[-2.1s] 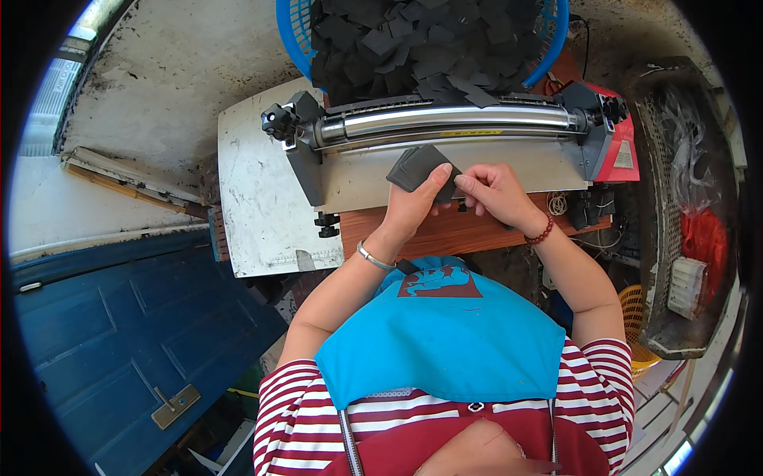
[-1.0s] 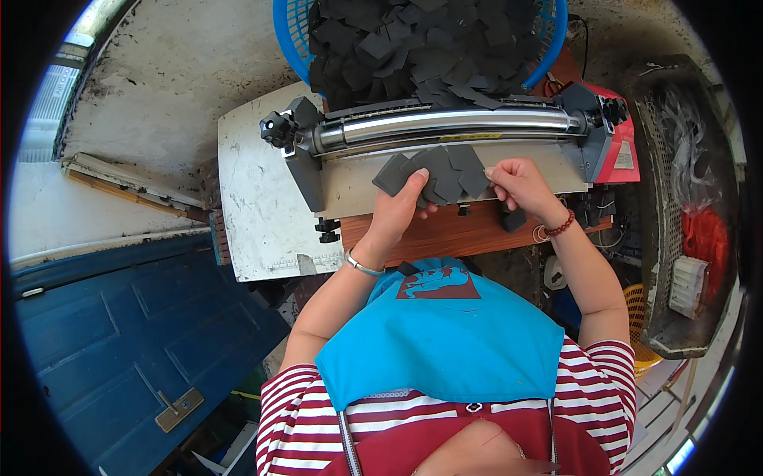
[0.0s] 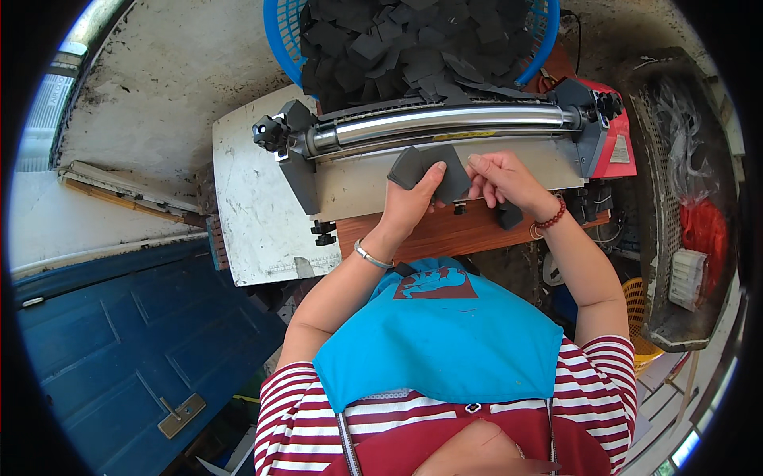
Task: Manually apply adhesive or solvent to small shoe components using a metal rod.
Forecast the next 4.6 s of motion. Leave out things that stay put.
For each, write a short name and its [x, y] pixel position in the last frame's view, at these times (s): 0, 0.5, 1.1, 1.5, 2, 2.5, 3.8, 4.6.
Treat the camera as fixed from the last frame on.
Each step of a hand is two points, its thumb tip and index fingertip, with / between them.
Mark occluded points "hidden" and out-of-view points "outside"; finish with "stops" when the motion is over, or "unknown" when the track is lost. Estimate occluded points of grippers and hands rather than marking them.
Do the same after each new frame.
stack of dark grey shoe pieces: [427, 171] [421, 172] [444, 170] [446, 167] [443, 167] [432, 164] [441, 163] [437, 170]
left hand: [442, 164]/[443, 168] [442, 165]/[451, 162] [435, 167]/[444, 172] [437, 170]/[440, 179] [424, 169]/[431, 183] [415, 166]/[426, 182] [420, 166]/[435, 181] [419, 166]/[433, 183]
right hand: [466, 161]/[467, 184] [463, 151]/[464, 170] [468, 170]/[462, 188] [462, 179]/[466, 193] [474, 171]/[479, 193] [454, 176]/[462, 193] [456, 164]/[467, 184] [457, 174]/[465, 191]

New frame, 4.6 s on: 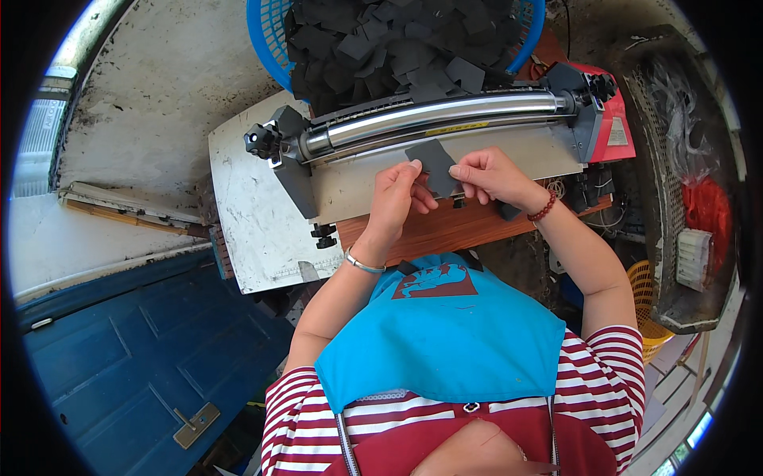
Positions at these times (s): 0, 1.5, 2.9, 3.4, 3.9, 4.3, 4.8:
stack of dark grey shoe pieces: hidden [506, 199] [484, 188] [462, 172] [416, 165] [415, 166] [410, 162]
left hand: [414, 162]/[429, 178] [480, 220]/[491, 222] [498, 187]/[504, 185] [464, 164]/[474, 164] [417, 163]/[424, 157] [415, 161]/[426, 156] [415, 156]/[419, 149]
right hand: [453, 168]/[462, 184] [509, 208]/[520, 206] [514, 192]/[497, 198] [501, 183]/[500, 202] [487, 151]/[497, 170] [456, 166]/[464, 185] [459, 145]/[470, 164]

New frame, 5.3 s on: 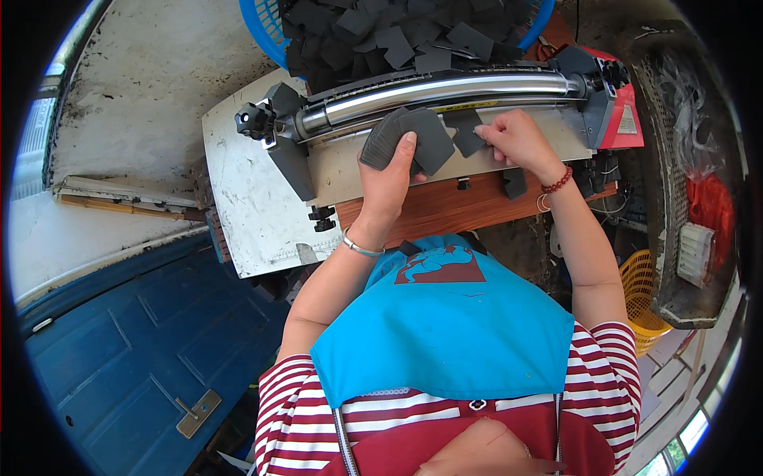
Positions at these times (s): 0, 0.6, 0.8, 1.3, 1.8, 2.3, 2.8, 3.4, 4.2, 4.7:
stack of dark grey shoe pieces: [408, 140] [405, 142] [398, 141] [396, 137] [411, 141] [405, 141] [406, 139] [394, 146] [394, 147] [399, 153]
right hand: [472, 133]/[489, 150] [458, 147]/[473, 164] [468, 146]/[485, 164] [466, 144]/[481, 163] [453, 143]/[466, 165] [462, 142]/[479, 164] [456, 143]/[469, 164] [460, 142]/[476, 163] [449, 149]/[472, 153] [451, 165]/[453, 138]

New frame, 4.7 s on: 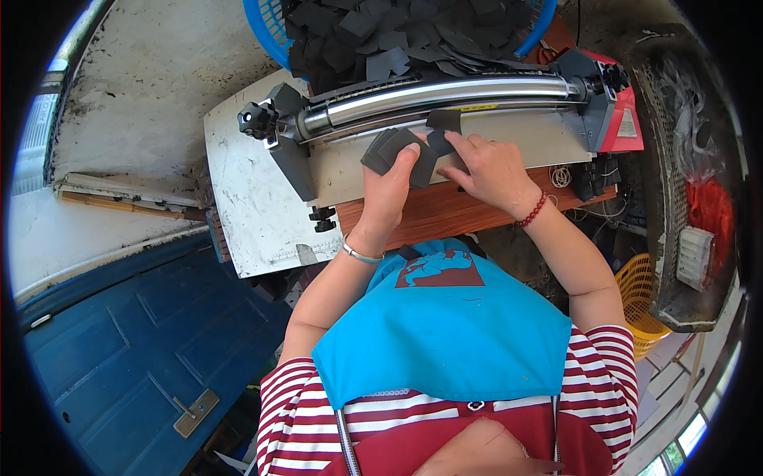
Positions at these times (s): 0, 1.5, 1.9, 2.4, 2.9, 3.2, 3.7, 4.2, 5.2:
stack of dark grey shoe pieces: [399, 155] [409, 145] [402, 143] [413, 139] [411, 137] [398, 139] [411, 137] [415, 141] hidden
left hand: [413, 147]/[422, 139] [408, 141]/[420, 137] [398, 133]/[415, 133] [412, 133]/[423, 131] [415, 131]/[424, 130] [401, 129]/[416, 131] [414, 131]/[423, 134] stops
right hand: [451, 167]/[453, 140] [461, 145]/[470, 168] [458, 148]/[467, 171] [451, 142]/[461, 169] [459, 131]/[466, 150] [462, 140]/[472, 160] [445, 144]/[452, 159] [461, 128]/[469, 148] [463, 132]/[474, 152]

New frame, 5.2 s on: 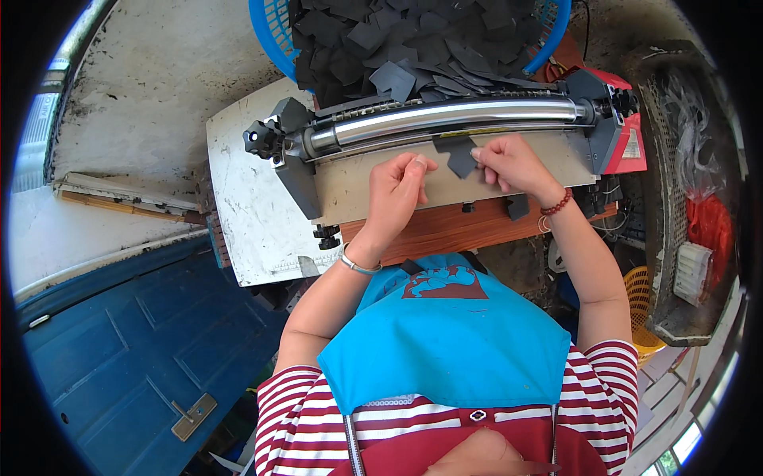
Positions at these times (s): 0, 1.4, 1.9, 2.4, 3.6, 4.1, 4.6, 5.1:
stack of dark grey shoe pieces: hidden hidden hidden [516, 202] [523, 243] [526, 249] [504, 211] [479, 194]
left hand: [418, 157]/[434, 165] outside outside [498, 3]/outside [521, 232]/[519, 236] [536, 235]/[526, 233] [515, 205]/[515, 197] [476, 184]/[488, 184]
right hand: [470, 153]/[480, 172] [541, 235]/[535, 239] [535, 242]/[530, 246] [515, 214]/[531, 201] [536, 246]/[521, 244] [544, 242]/[525, 235] [528, 221]/[512, 214] [514, 199]/[510, 210]

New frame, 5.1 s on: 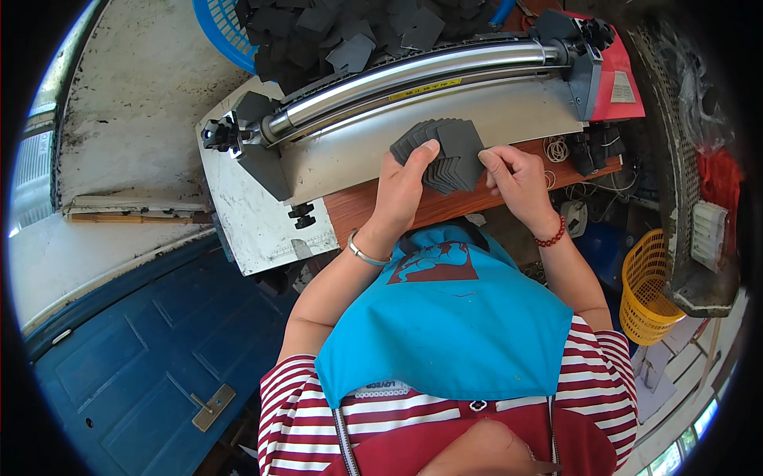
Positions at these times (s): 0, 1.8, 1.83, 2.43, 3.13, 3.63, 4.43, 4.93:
stack of dark grey shoe pieces: [441, 152] [383, 136] [384, 135] [381, 135] [387, 133] [378, 133] [388, 134] [387, 146]
left hand: [431, 141]/[447, 140] [372, 129]/[386, 130] [374, 128]/[388, 128] [374, 124]/[387, 126] [382, 118]/[394, 122] [374, 123]/[383, 125] [381, 121]/[388, 119] [382, 133]/[389, 130]
right hand: [483, 154]/[483, 167] [441, 106]/[459, 129] [437, 98]/[454, 122] [433, 109]/[456, 131] [413, 120]/[434, 142] [430, 109]/[448, 130] [425, 125]/[433, 139] [438, 112]/[443, 132]

